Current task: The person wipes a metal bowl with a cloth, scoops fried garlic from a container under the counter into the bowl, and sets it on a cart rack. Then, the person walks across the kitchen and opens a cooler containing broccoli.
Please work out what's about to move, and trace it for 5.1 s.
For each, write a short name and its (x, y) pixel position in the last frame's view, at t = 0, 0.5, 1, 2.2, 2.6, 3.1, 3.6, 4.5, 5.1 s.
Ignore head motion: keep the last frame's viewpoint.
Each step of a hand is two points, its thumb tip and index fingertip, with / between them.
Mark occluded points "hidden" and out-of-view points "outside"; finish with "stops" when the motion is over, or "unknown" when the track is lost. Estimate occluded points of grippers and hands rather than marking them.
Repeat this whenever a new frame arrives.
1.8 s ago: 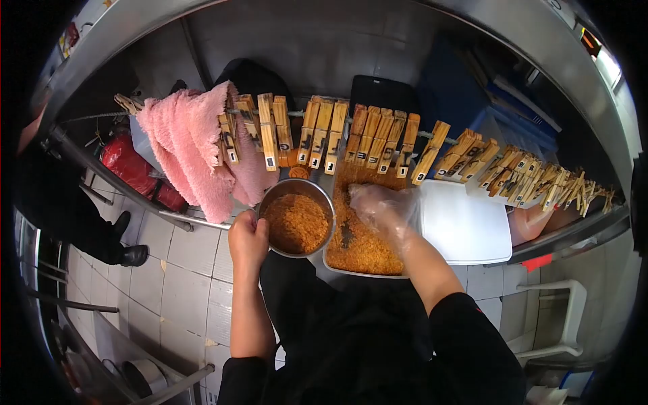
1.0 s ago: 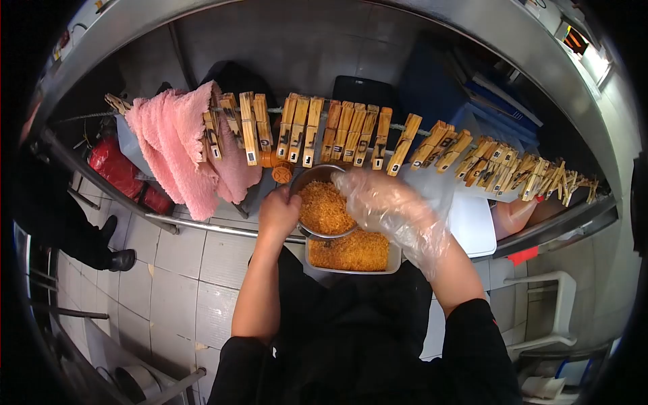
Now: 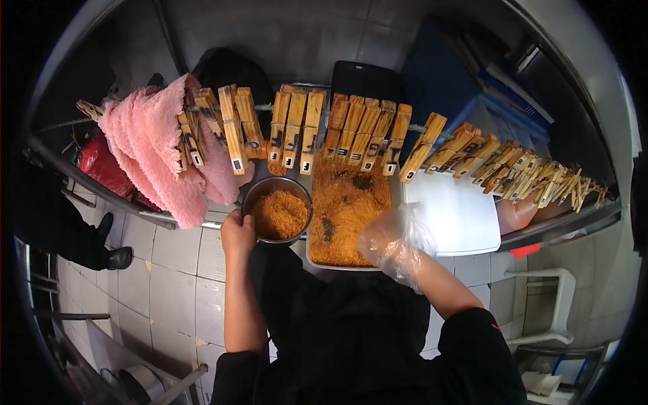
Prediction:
clear plastic bag: (400, 243) (382, 219) (358, 225) (325, 196) (386, 189) (368, 195) (361, 216) (356, 208) (323, 197)
right hand: (377, 243)/(386, 247) (366, 194)/(368, 187) (322, 223)/(325, 198) (273, 189)/(264, 178) (366, 159)/(356, 159) (341, 181)/(334, 180) (337, 206)/(334, 194) (327, 192)/(330, 192) (281, 183)/(282, 176)

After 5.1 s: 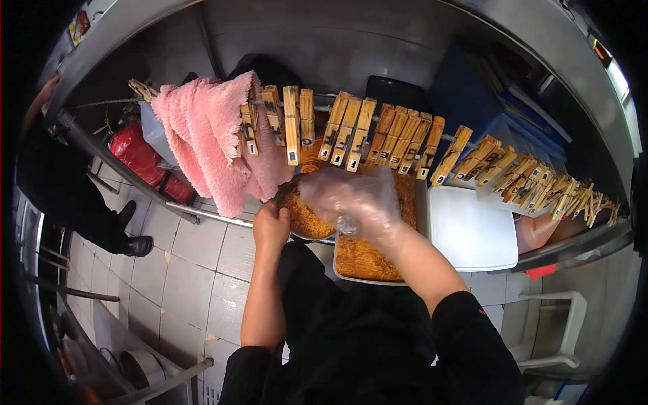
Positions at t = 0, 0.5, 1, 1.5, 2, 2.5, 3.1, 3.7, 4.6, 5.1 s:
clear plastic bag: (354, 201) (350, 208) (389, 238) (391, 226) (395, 214) (358, 208) (387, 196) (406, 208) (385, 230) (394, 212)
right hand: (317, 185)/(318, 178) (316, 190)/(312, 193) (392, 215)/(369, 206) (363, 214)/(369, 217) (364, 182)/(358, 179) (316, 198)/(309, 199) (357, 184)/(357, 175) (379, 190)/(380, 197) (361, 217)/(360, 214) (367, 192)/(365, 192)

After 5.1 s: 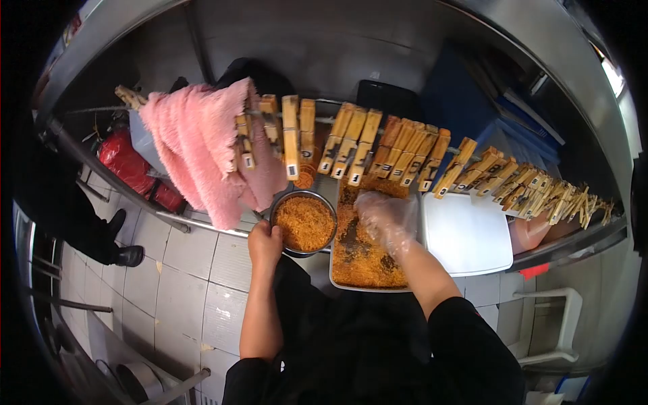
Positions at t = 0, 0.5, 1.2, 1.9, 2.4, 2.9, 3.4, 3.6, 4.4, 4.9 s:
round metal bowl: (303, 223) (292, 238) (298, 232) (297, 213) (292, 217) (293, 236) (288, 231) (287, 225) (430, 234) (474, 239)
clear plastic bag: (388, 219) (325, 225) (321, 219) (387, 239) (394, 227) (327, 220) (332, 225) (347, 220) (500, 312) (521, 311)
left hand: (276, 225)/(271, 231) (275, 221)/(269, 227) (272, 223)/(268, 229) (268, 217)/(267, 217) (257, 219)/(256, 228) (272, 219)/(268, 225) (270, 220)/(268, 219) (267, 220)/(264, 226) (399, 211)/(392, 218) (458, 221)/(451, 227)
right hand: (360, 199)/(358, 198) (289, 216)/(291, 213) (286, 206)/(278, 203) (364, 226)/(367, 224) (367, 202)/(362, 196) (290, 201)/(283, 199) (291, 207)/(288, 198) (312, 189)/(315, 181) (522, 284)/(516, 271) (539, 291)/(535, 274)

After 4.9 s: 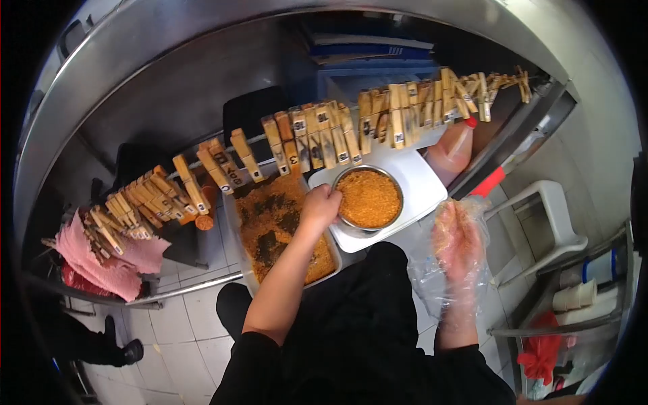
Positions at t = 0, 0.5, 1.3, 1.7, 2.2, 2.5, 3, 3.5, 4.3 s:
plastic tub of fried garlic: (278, 228) (278, 228) (278, 228) (278, 233) (273, 232) (277, 232) (262, 241) stops
dark grey plastic lid: (256, 113) (256, 113) (256, 113) (256, 113) (256, 113) (256, 113) (256, 113) (237, 136) (263, 235)
clear plastic bag: (454, 253) (276, 218) (275, 224) (275, 224) (275, 224) (275, 224) (275, 224) (275, 224) hidden
left hand: (338, 190)/(336, 199) (232, 218)/(229, 208) (246, 227)/(241, 217) (233, 208)/(222, 186) (219, 235)/(208, 233) (242, 244)/(235, 241) (249, 172)/(245, 162) (222, 185)/(218, 174) (177, 306)/(195, 275)
right hand: (470, 219)/(455, 202) (262, 203)/(259, 196) (306, 249)/(307, 246) (352, 258)/(343, 252) (341, 258)/(354, 263) (338, 264)/(346, 266) (346, 273)/(354, 271) (300, 258)/(293, 259) (297, 237)/(298, 222)

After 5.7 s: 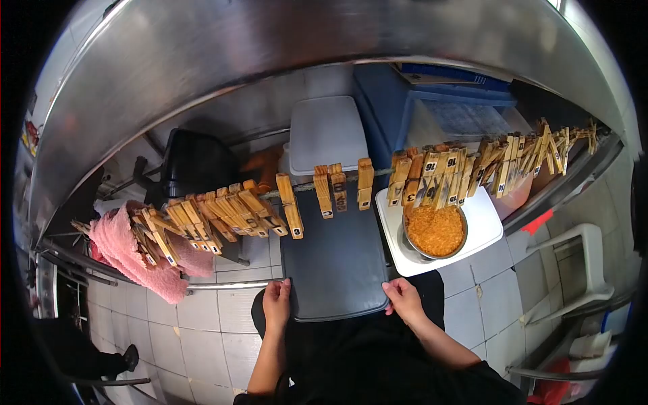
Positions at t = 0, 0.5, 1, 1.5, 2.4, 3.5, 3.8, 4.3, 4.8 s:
round metal bowl: (433, 230) (433, 230) (433, 230) (433, 230) (433, 230) (487, 257) (484, 256) (483, 260) (483, 262)
plastic tub of fried garlic: (333, 263) (333, 263) (333, 263) (334, 275) (339, 155) hidden hidden hidden hidden
dark grey plastic lid: (332, 248) (336, 250) (339, 251) (332, 267) (340, 112) (338, 97) (338, 97) (338, 97) hidden
white-lidded plastic container: (446, 228) (446, 228) (446, 228) (446, 228) (446, 228) (384, 238) (368, 247) (341, 269) (300, 129)
left hand: (287, 279)/(286, 287) (313, 224)/(294, 201) (338, 195)/(328, 177) (294, 316)/(286, 287) (290, 136)/(278, 132) (319, 250)/(318, 250) (314, 275)/(315, 274) (283, 313)/(285, 300) (255, 199)/(261, 185)
right hand: (384, 283)/(386, 288) (383, 283)/(388, 284) (386, 282)/(390, 283) (391, 296)/(393, 287) (479, 271)/(473, 270) (510, 257)/(508, 266) (508, 257)/(506, 267) (509, 262)/(509, 274) (505, 263)/(506, 275)

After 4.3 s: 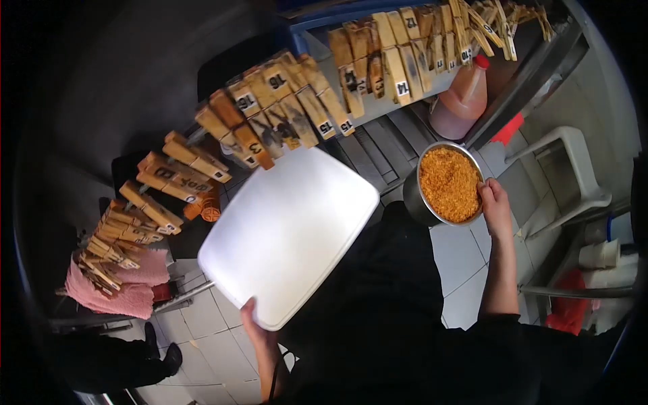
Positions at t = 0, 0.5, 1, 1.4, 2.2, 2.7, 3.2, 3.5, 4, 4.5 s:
round metal bowl: (447, 184) (445, 188) (446, 189) (451, 188) (461, 194) (450, 192) (464, 251) hidden hidden hidden
white-lidded plastic container: (289, 236) (192, 114) (250, 59) (266, 106) (266, 106) hidden hidden hidden hidden hidden
left hand: (250, 298)/(253, 283) (176, 198)/(182, 181) (219, 114)/(216, 112) (248, 130)/(262, 131) (387, 179)/(389, 176) (358, 172)/(361, 176) (268, 268)/(277, 277) outside unknown
right hand: (480, 181)/(485, 194) (477, 183)/(481, 196) (477, 181)/(484, 193) (484, 183)/(489, 197) (493, 199)/(493, 212) (483, 200)/(481, 208) (525, 268)/(517, 275) unknown

